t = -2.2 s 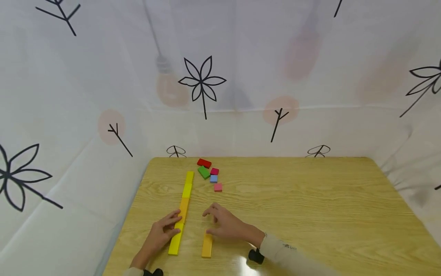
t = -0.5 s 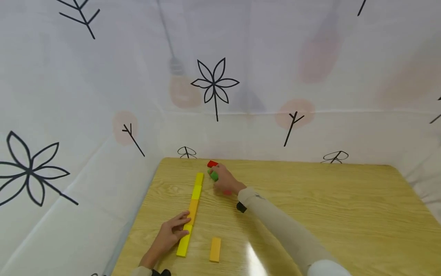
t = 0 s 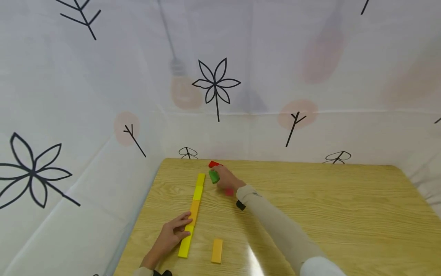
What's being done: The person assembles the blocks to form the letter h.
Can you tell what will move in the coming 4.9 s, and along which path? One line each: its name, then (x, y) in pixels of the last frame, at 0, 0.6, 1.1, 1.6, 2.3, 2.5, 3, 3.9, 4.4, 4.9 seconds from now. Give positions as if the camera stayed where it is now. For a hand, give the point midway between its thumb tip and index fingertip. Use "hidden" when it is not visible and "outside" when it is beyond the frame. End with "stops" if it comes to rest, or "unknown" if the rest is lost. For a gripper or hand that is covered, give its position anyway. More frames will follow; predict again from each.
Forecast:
green rectangular block: (214, 176) (214, 179) (214, 183) (215, 184) (217, 189) (218, 193) (219, 201) (220, 215) (219, 223) (220, 228)
right hand: (221, 178) (218, 180) (219, 185) (221, 186) (222, 193) (223, 196) (224, 205) (225, 220) (224, 228) (225, 232)

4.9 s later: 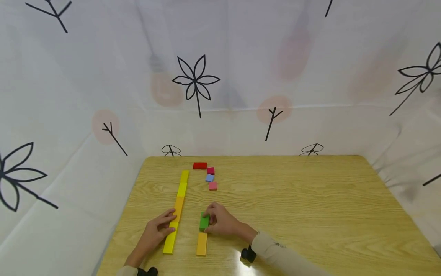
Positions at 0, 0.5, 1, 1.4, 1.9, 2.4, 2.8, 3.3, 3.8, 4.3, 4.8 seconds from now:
right hand: (209, 225) (208, 227) (207, 231) (207, 227) (209, 216) (208, 205) (208, 195) (207, 183) (209, 168) stops

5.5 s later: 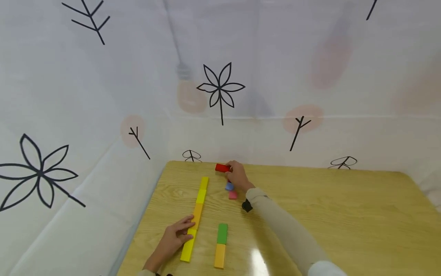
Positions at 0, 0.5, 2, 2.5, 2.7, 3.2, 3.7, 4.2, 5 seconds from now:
red rectangular block: (223, 168) (223, 175) (214, 205) (210, 209) stops
right hand: (231, 170) (231, 177) (222, 208) (219, 211) (218, 211) (218, 212) (218, 211) (227, 200) (239, 197)

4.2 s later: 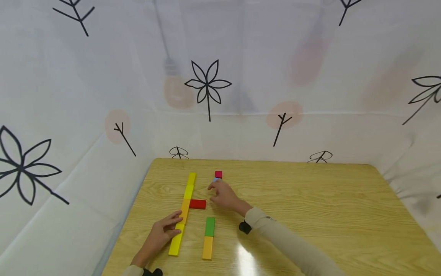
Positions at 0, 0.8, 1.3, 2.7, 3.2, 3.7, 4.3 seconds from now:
pink square block: (220, 189) (220, 190) (220, 193) (210, 204) stops
right hand: (215, 195) (226, 192) (226, 194) (215, 208) (214, 208) (216, 200) (222, 186)

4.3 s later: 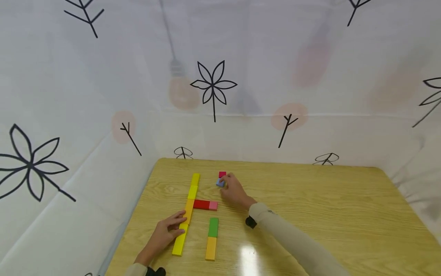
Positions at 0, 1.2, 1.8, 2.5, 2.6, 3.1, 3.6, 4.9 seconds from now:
light blue square block: (220, 183) (223, 189) (225, 193) (225, 204) (224, 205) stops
right hand: (226, 187) (229, 190) (231, 196) (231, 206) (230, 207) (227, 210) (227, 209) (230, 199)

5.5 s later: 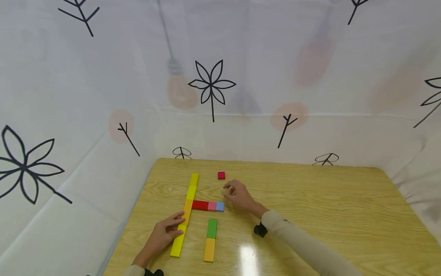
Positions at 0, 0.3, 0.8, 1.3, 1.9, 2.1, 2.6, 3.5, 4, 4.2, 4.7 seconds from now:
magenta square block: (221, 176) (221, 176) (221, 176) (221, 176) (220, 175) (221, 176) (223, 177) (223, 186) (220, 191) (219, 193) (219, 200)
right hand: (230, 193) (229, 190) (228, 183) (227, 178) (226, 176) (226, 177) (227, 180) (228, 188) (226, 194) (225, 196) (224, 203)

